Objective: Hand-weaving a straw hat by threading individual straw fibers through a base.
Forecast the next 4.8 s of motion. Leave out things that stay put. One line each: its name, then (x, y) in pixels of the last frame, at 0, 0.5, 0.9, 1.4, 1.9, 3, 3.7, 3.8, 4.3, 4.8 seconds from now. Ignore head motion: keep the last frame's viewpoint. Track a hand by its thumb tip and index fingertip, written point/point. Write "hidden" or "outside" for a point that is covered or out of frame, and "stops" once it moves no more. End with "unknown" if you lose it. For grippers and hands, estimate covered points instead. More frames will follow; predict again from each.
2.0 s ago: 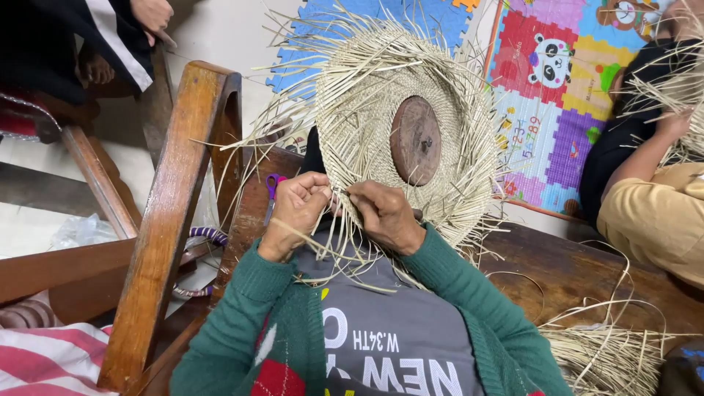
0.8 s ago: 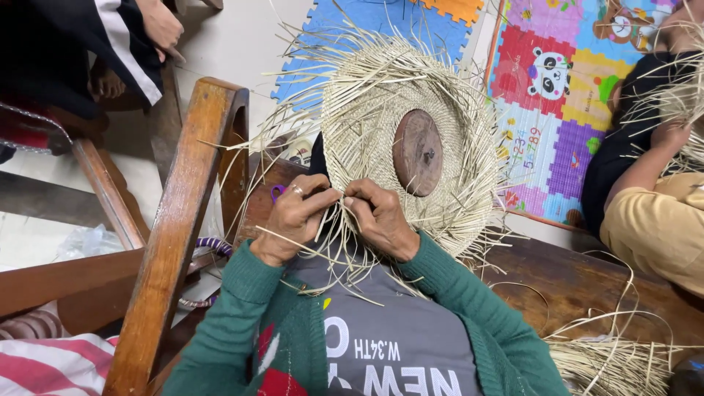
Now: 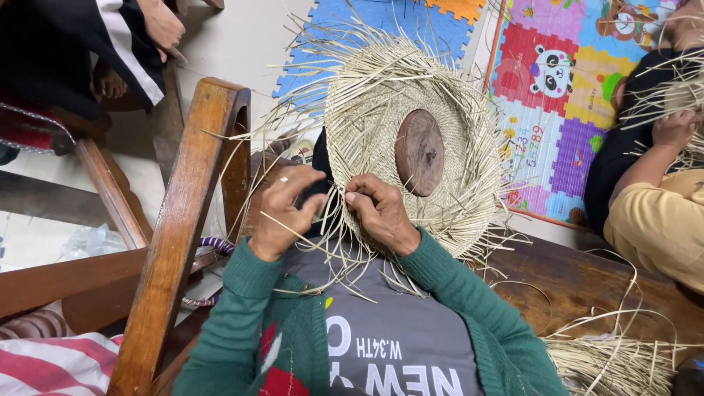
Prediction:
left hand: (324, 192)/(323, 177) (320, 193)/(323, 191) (331, 188)/(331, 188) (336, 189)/(334, 187) (339, 190)/(327, 178) unknown
right hand: (350, 193)/(348, 195) (350, 193)/(348, 194) (352, 193)/(350, 197) (352, 198)/(350, 200) (362, 207)/(343, 195) stops

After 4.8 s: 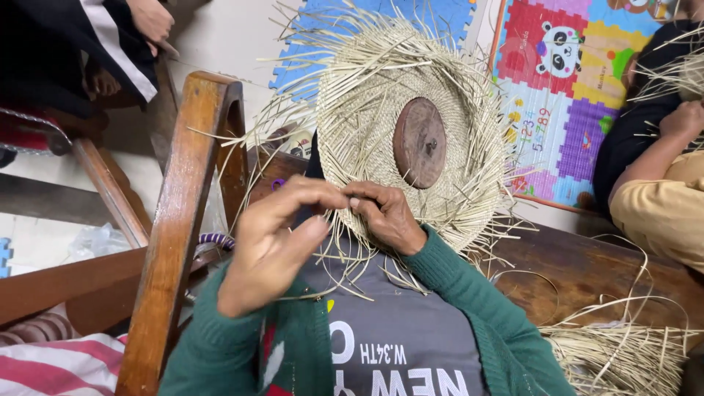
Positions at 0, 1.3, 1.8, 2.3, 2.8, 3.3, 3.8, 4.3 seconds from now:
left hand: (320, 229)/(340, 206) (334, 184)/(329, 182) (322, 182)/(327, 199) (311, 171)/(327, 194) (311, 175)/(321, 175) (325, 183)/(324, 179) (331, 186)/(326, 182) (328, 189)/(326, 180)
right hand: (356, 205)/(344, 194) (386, 213)/(356, 200) (386, 218)/(356, 205) (366, 197)/(343, 181) (364, 204)/(344, 192) (368, 209)/(346, 199) (367, 207)/(345, 196) (364, 204)/(348, 195)

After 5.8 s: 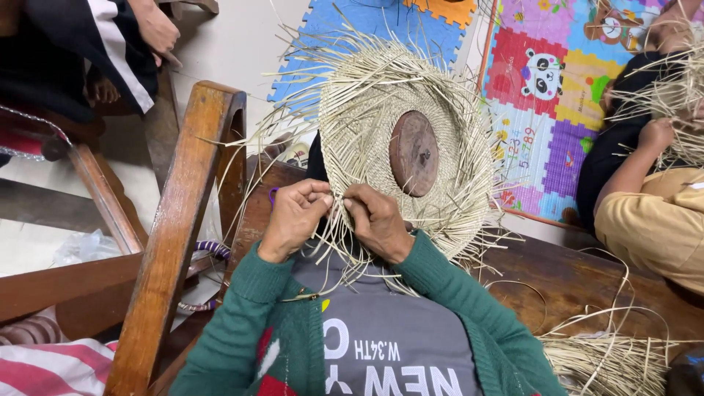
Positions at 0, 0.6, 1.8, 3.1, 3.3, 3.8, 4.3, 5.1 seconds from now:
partly woven straw hat with wooden center disc: (405, 151) (407, 151) (408, 153) (403, 152) (402, 150) (403, 148) (399, 185) (406, 146)
left hand: (326, 200)/(330, 189) (336, 197)/(340, 200) (334, 197)/(333, 196) (329, 188)/(317, 176) (329, 193)/(311, 173) (336, 196)/(333, 194) (274, 196)/(228, 172) (338, 195)/(341, 197)
right hand: (349, 199)/(344, 198) (351, 199)/(351, 200) (352, 203)/(347, 201) (358, 211)/(342, 201) (354, 208)/(342, 195) (362, 208)/(339, 193) (361, 238)/(340, 222) (369, 208)/(339, 190)

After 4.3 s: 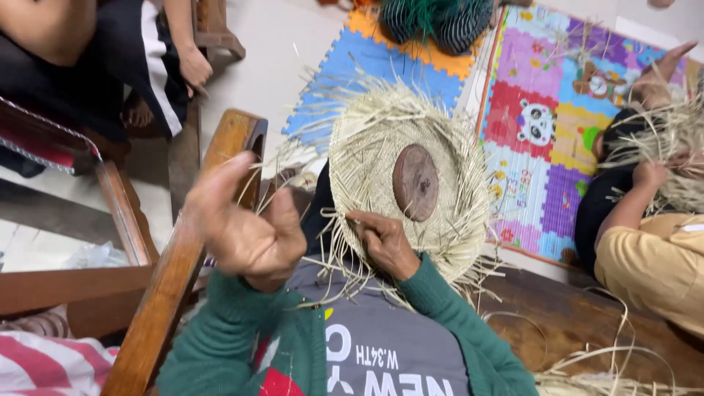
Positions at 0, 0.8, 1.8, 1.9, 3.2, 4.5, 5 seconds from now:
partly woven straw hat with wooden center disc: (408, 181) (417, 142) stops
left hand: (280, 189)/(234, 163) (345, 189)/(349, 192) (336, 190)/(336, 189) (338, 188)/(343, 193) (316, 169)/(330, 192) (340, 199)/(340, 189) (342, 195)/(343, 182)
right hand: (367, 234)/(347, 217) (377, 204)/(347, 184) (396, 218)/(365, 203) (397, 221)/(367, 203) (381, 201)/(361, 186) (375, 208)/(356, 197) (375, 208)/(358, 199)

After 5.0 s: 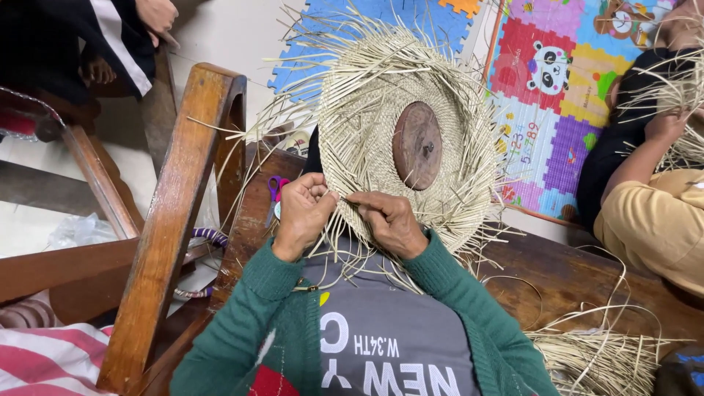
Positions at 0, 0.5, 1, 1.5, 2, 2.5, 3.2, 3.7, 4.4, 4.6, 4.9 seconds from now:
left hand: (333, 196)/(334, 183) (335, 194)/(333, 181) (336, 196)/(333, 182) (333, 199)/(335, 185) (329, 200)/(340, 191) (331, 198)/(341, 191) (324, 195)/(334, 187) (336, 196)/(342, 195) (335, 199)/(333, 196) stops

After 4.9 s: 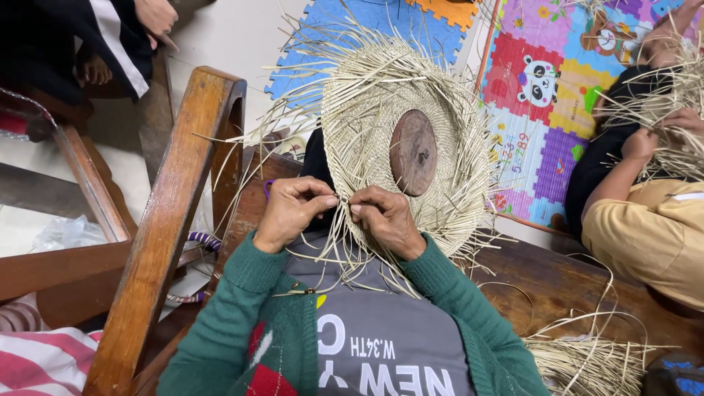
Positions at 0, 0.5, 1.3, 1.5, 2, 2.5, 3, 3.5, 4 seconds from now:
partly woven straw hat with wooden center disc: (405, 151) (405, 150) (403, 151) (403, 150) (402, 148) (400, 148) (405, 150) (398, 154) (395, 169)
left hand: (337, 200)/(333, 195) (335, 195)/(325, 190) (335, 199)/(326, 194) (335, 197)/(337, 202) (329, 193)/(331, 192) (328, 188)/(329, 189) (321, 190)/(325, 206) (320, 189)/(325, 207) (307, 178)/(311, 191)
right hand: (354, 206)/(348, 203) (355, 212)/(339, 201) (352, 209)/(339, 199) (351, 208)/(340, 196) (368, 214)/(336, 195) (377, 223)/(348, 205) (405, 187)/(392, 173) (419, 152)/(425, 147) (415, 166)/(422, 180)

